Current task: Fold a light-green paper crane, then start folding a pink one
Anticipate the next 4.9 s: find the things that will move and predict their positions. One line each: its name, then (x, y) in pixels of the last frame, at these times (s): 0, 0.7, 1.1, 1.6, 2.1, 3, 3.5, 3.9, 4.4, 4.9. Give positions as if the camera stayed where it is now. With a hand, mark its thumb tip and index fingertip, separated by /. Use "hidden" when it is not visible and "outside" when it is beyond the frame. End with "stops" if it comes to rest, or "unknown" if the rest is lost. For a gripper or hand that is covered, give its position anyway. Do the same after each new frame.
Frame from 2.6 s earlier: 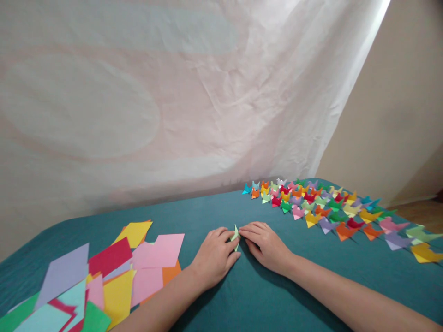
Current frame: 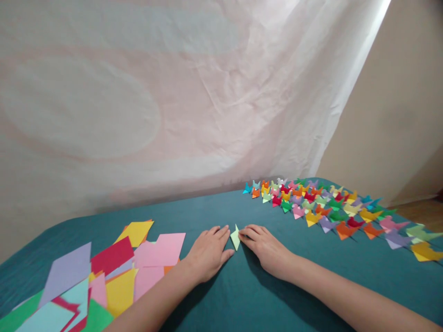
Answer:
left hand: (234, 252)/(233, 233) (240, 261)/(240, 235) (240, 261)/(240, 236) (240, 262)/(241, 238) (240, 261)/(243, 238) (240, 249)/(241, 240) (236, 240)/(236, 240) (235, 236)/(237, 238) (233, 234)/(236, 236) (232, 235)/(233, 226)

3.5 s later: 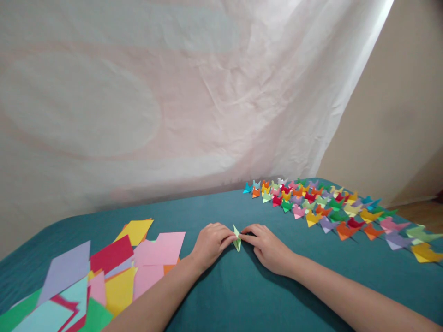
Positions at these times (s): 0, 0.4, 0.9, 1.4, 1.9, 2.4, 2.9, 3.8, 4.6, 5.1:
left hand: (237, 239)/(237, 240) (235, 235)/(237, 237) (234, 233)/(236, 235) (232, 235)/(234, 225) (236, 240)/(239, 239) (237, 249)/(241, 236) (237, 257)/(239, 241) (236, 268)/(236, 241) unknown
right hand: (257, 245)/(236, 238) (257, 245)/(237, 238) (258, 247)/(237, 237) (256, 247)/(236, 237) (256, 248)/(234, 235) (254, 248)/(234, 236) (252, 247)/(234, 237) (251, 248)/(233, 238) stops

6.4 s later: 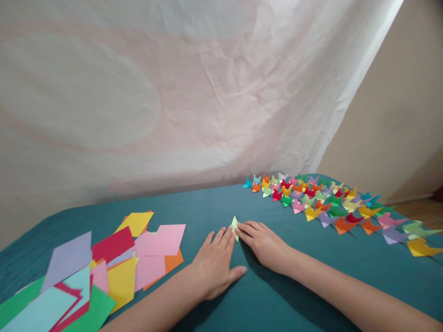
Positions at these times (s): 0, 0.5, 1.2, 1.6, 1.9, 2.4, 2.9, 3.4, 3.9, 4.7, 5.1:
left hand: (248, 267)/(238, 236) (247, 268)/(238, 235) (242, 273)/(238, 238) (234, 275)/(240, 242) (232, 276)/(239, 247) (231, 241)/(236, 229) (235, 245)/(235, 228) (235, 242)/(236, 227) (235, 240)/(238, 224) (233, 230)/(235, 219) (232, 231)/(236, 220)

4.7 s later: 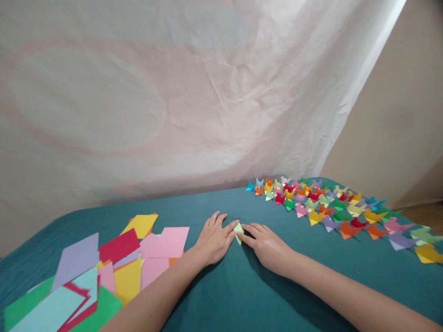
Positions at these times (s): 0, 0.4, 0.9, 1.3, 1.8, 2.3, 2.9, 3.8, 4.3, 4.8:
left hand: (236, 233)/(239, 222) (235, 234)/(239, 223) (235, 242)/(240, 238) (234, 244)/(240, 238) (237, 244)/(241, 237) (236, 247)/(240, 237) (239, 252)/(241, 238) (233, 246)/(239, 239) (234, 246)/(239, 236) (239, 248)/(241, 234)

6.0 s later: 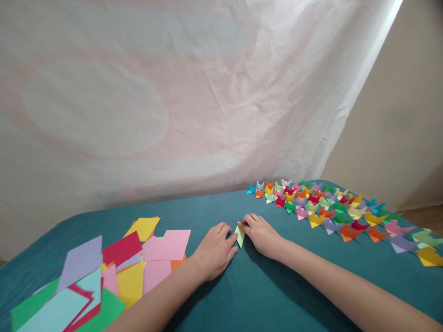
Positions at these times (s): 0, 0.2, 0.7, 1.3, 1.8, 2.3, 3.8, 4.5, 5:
right hand: (246, 230)/(239, 227) (250, 236)/(238, 231) (250, 246)/(236, 241) (250, 247)/(235, 241) (254, 254)/(239, 249) (259, 257)/(240, 251) (250, 239)/(241, 236) (247, 238)/(241, 237) (247, 239)/(243, 239)

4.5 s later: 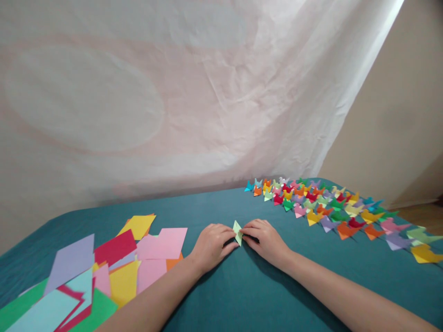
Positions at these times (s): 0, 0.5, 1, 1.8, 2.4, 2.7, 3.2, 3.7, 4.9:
left hand: (239, 245)/(239, 238) (238, 241)/(237, 238) (235, 239)/(237, 238) (235, 232)/(236, 234) (238, 241)/(242, 233) (241, 247)/(243, 233) stops

